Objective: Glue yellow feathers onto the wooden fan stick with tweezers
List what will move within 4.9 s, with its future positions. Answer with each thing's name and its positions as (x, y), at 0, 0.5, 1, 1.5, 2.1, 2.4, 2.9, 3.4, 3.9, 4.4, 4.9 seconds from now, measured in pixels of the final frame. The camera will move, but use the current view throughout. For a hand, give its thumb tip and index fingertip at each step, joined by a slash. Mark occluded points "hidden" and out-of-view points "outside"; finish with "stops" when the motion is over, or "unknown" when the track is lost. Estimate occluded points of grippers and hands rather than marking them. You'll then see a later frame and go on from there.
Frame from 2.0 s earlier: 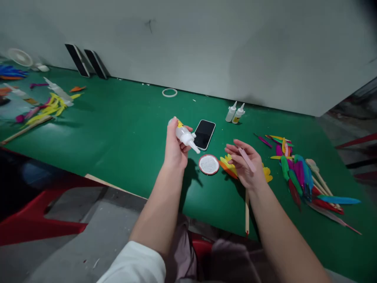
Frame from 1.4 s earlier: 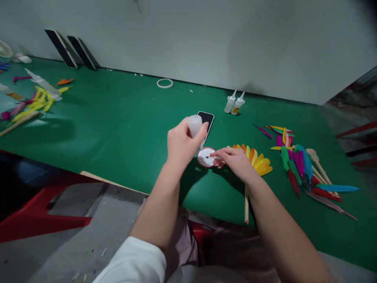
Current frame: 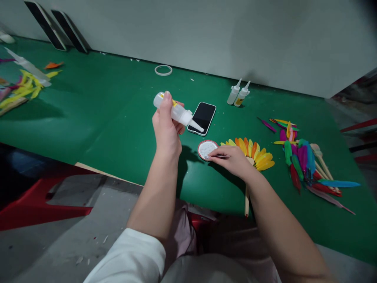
white glue bottle with yellow label: (176, 112) (177, 112) (178, 112) (178, 112) (179, 111) (178, 112) (189, 118) (193, 118) (195, 117) (195, 117) (197, 112)
pink tweezers: (219, 156) (218, 156) (218, 155) (219, 155) (219, 156) (218, 155) (243, 147) (244, 143) (243, 143) (245, 142) (257, 138)
left hand: (165, 91)/(184, 108) (166, 91)/(184, 109) (167, 91)/(184, 109) (169, 91)/(185, 109) (170, 91)/(185, 109) (169, 92)/(185, 108) (174, 94)/(193, 114) (186, 96)/(197, 114) (187, 97)/(198, 114) (190, 99)/(199, 115) (192, 97)/(200, 108)
right hand: (209, 159)/(207, 158) (209, 159)/(207, 160) (210, 158)/(207, 158) (210, 159)/(208, 158) (210, 159)/(208, 159) (210, 159)/(207, 159) (228, 147)/(228, 144) (230, 141)/(228, 139) (229, 142)/(227, 139) (233, 140)/(231, 138) (246, 134)/(245, 131)

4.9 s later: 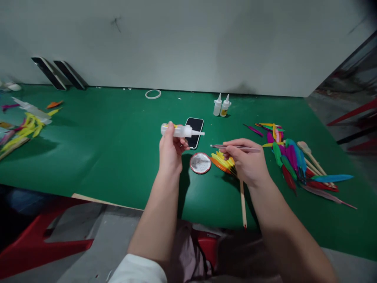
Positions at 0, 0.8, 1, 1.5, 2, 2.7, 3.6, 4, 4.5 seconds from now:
white glue bottle with yellow label: (180, 131) (172, 121) (173, 122) (175, 123) (177, 124) stops
pink tweezers: (236, 148) (255, 148) (251, 151) (249, 151) stops
left hand: (171, 120)/(182, 127) (163, 125)/(171, 122) (163, 124)/(173, 122) (166, 124)/(175, 125) (168, 124)/(176, 125) (169, 124)/(177, 126) stops
right hand: (225, 145)/(225, 143) (244, 150)/(243, 149) (241, 153)/(239, 153) (240, 154)/(238, 153) (239, 154)/(238, 153) (239, 152)/(238, 153) (240, 151)/(238, 153) stops

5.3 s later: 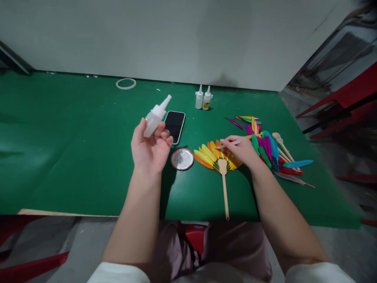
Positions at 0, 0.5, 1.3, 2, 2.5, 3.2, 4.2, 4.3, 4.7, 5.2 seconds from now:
white glue bottle with yellow label: (155, 118) (160, 118) (163, 118) (165, 119) (166, 120) (166, 120) (168, 120) (168, 120) (168, 119) (168, 122)
left hand: (143, 118)/(154, 120) (148, 118)/(159, 119) (154, 119)/(161, 118) (161, 121)/(165, 120) (161, 121)/(165, 120) (161, 121)/(167, 120) (164, 123)/(168, 119) (165, 123)/(168, 119) (168, 123)/(172, 120) (185, 132)/(176, 126)
right hand: (221, 140)/(221, 147) (220, 139)/(223, 144) (223, 134)/(225, 141) (222, 136)/(224, 139) (224, 138)/(224, 138) (221, 140)/(223, 141) (220, 141)/(223, 142) (221, 142)/(223, 143) (222, 142)/(223, 139) (222, 139)/(225, 138)

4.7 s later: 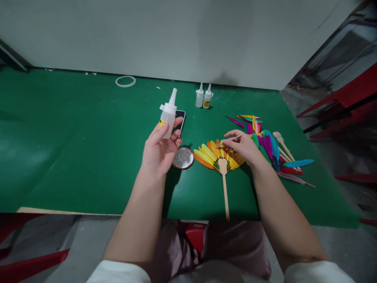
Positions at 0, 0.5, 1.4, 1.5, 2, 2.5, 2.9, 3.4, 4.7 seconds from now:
white glue bottle with yellow label: (168, 117) (169, 121) (211, 144) (213, 150) (226, 163) (225, 162) (225, 162) (226, 163) (139, 122)
left hand: (169, 121)/(173, 119) (186, 130)/(177, 125) (218, 152)/(210, 151) (218, 158)/(209, 154) (227, 171)/(226, 156) (227, 169)/(224, 156) (226, 169)/(223, 157) (227, 169)/(224, 157) (165, 126)/(156, 120)
right hand: (222, 141)/(224, 138) (223, 138)/(226, 137) (228, 133)/(227, 139) (227, 134)/(226, 139) (225, 134)/(225, 141) (225, 135)/(224, 141) (225, 134)/(224, 141) (229, 131)/(228, 137) (231, 132)/(227, 135)

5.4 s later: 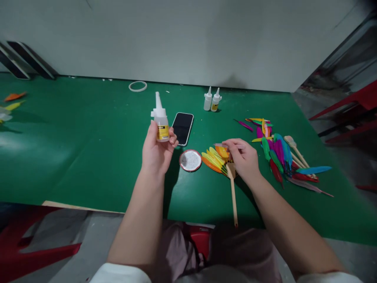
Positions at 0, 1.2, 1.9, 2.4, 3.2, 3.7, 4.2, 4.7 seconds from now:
white glue bottle with yellow label: (161, 122) (153, 122) (150, 122) (152, 122) (153, 123) (154, 123) (165, 123) (172, 134)
pink tweezers: (230, 145) (208, 148) (209, 160) (209, 160) (209, 160) (208, 161) (219, 147) (228, 141)
left hand: (154, 117)/(166, 126) (135, 123)/(153, 132) (133, 122)/(150, 129) (135, 123)/(151, 131) (136, 123)/(153, 130) (137, 123)/(154, 129) (158, 121)/(162, 119) (159, 120)/(174, 129)
right hand: (229, 142)/(223, 144) (206, 150)/(203, 147) (206, 162)/(202, 162) (205, 163)/(203, 163) (205, 162)/(201, 163) (204, 163)/(200, 164) (220, 144)/(219, 144) (229, 138)/(229, 137)

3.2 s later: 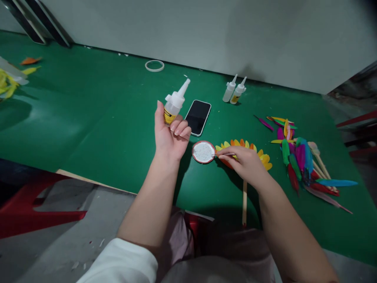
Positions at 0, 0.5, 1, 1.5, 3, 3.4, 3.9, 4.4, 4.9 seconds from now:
white glue bottle with yellow label: (175, 105) (175, 104) (188, 107) (195, 119) (194, 124) stops
pink tweezers: (226, 155) (225, 156) (242, 142) (256, 137) (248, 140) stops
left hand: (156, 102)/(174, 113) (157, 102)/(175, 111) (181, 103)/(185, 101) (183, 102)/(198, 115) (187, 104)/(194, 121) (187, 102)/(194, 120) (187, 103)/(194, 120) (186, 102)/(194, 120) (189, 104)/(196, 121)
right hand: (221, 156)/(217, 157) (220, 157)/(216, 157) (244, 139)/(242, 139) (258, 134)/(256, 133) (251, 138)/(247, 137) stops

